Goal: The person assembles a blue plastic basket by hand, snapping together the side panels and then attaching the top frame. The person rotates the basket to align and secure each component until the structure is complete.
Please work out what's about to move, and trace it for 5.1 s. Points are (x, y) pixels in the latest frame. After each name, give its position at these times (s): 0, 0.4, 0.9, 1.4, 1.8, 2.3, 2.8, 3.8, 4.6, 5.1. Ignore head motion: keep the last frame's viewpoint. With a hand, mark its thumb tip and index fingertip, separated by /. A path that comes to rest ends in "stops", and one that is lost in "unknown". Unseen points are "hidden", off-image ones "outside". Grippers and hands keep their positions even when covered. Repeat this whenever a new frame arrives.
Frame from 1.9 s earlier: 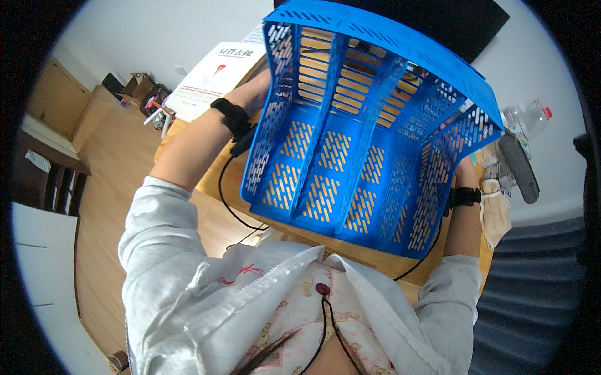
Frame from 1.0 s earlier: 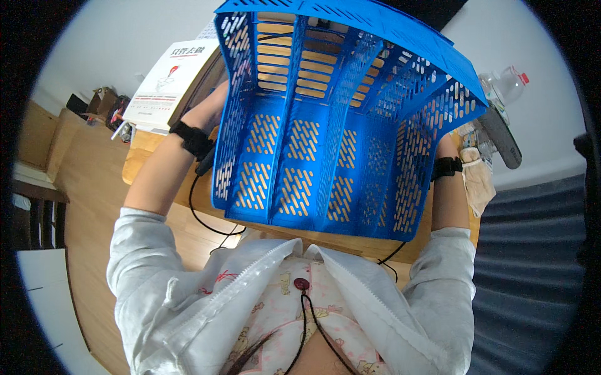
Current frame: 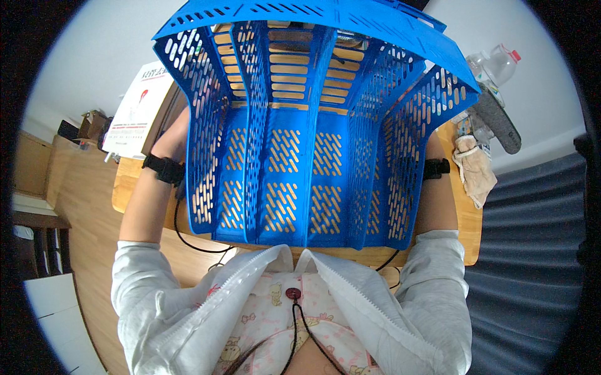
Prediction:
blue plastic divided basket: (308, 125) (308, 126) (311, 127) (314, 124) (317, 123) (319, 119) (311, 114) (309, 113) stops
left hand: (207, 89)/(224, 96) (212, 90)/(224, 93) (218, 90)/(231, 94) (220, 88)/(237, 90) (220, 84)/(237, 87) (220, 81)/(235, 76) (204, 66)/(224, 68) (193, 39)/(208, 39) (178, 29)/(197, 24) (162, 18)/(188, 3)
right hand: (390, 94)/(391, 89) (404, 98)/(402, 94) (413, 100)/(407, 98) (415, 99)/(408, 97) (415, 98)/(408, 96) (418, 98)/(409, 95) (419, 97)/(410, 94) (467, 56)/(440, 38) (441, 47)/(433, 36) (439, 44)/(433, 31)

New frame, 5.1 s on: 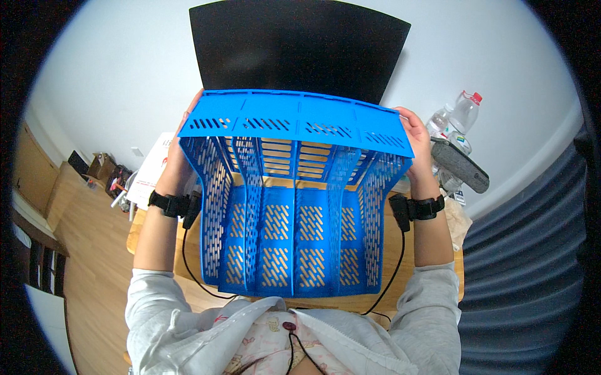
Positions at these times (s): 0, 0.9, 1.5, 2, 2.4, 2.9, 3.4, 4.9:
left hand: (184, 108)/(202, 94) (188, 93)/(209, 84) (228, 92)/(238, 93) (216, 91)/(217, 85) (204, 94)/(214, 90) (200, 95)/(210, 94) (198, 98)/(204, 98) unknown
right hand: (397, 119)/(392, 108) (393, 118)/(391, 105) (392, 118)/(390, 106) (394, 119)/(390, 108) (408, 114)/(391, 111) (397, 113)/(384, 111) (396, 108)/(380, 107) (404, 104)/(390, 107)

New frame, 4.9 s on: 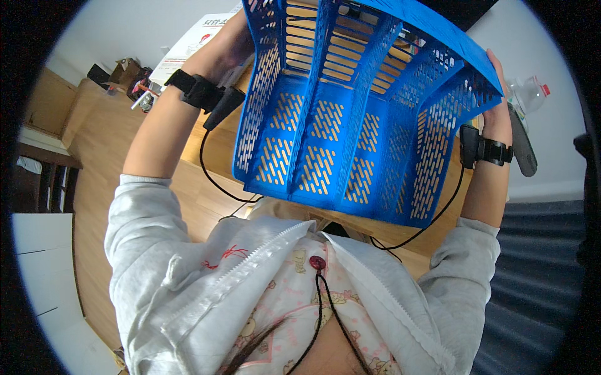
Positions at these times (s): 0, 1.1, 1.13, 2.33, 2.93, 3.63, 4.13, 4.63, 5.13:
blue plastic divided basket: (357, 105) (355, 132) (354, 132) (359, 101) (362, 94) (356, 104) (351, 105) stops
blue slotted plastic panel: (366, 56) (373, 64) (373, 64) (366, 56) (413, 49) (525, 177) (471, 251) (460, 270) (457, 237)
right hand: (489, 52)/(472, 50) (495, 53)/(480, 52) (495, 53)/(480, 51) (482, 64)/(476, 55) (502, 75)/(496, 73) (551, 263)/(550, 258) (481, 313)/(477, 310) (461, 327)/(458, 327) (470, 293)/(464, 293)

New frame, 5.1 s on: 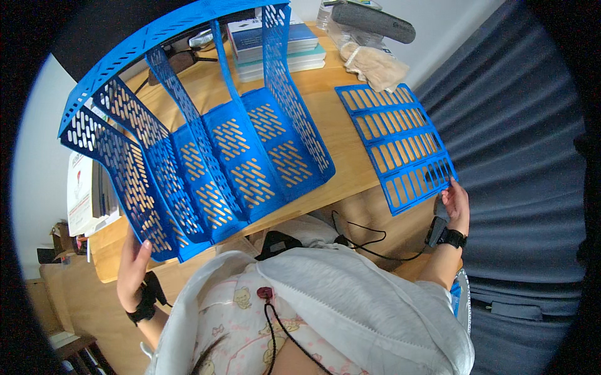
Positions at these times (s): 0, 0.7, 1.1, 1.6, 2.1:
blue plastic divided basket: (205, 131) (204, 132) (201, 129) (194, 124) (197, 129)
blue slotted plastic panel: (398, 145) (395, 134) stops
left hand: (147, 241)/(139, 216) (157, 245)/(144, 214) (180, 268)/(142, 215) (175, 254)/(145, 219) (170, 247)/(142, 217)
right hand: (453, 178)/(447, 182) (447, 172)/(439, 175) (446, 143)/(448, 129) (320, 145)/(312, 124) (315, 140)/(305, 115)

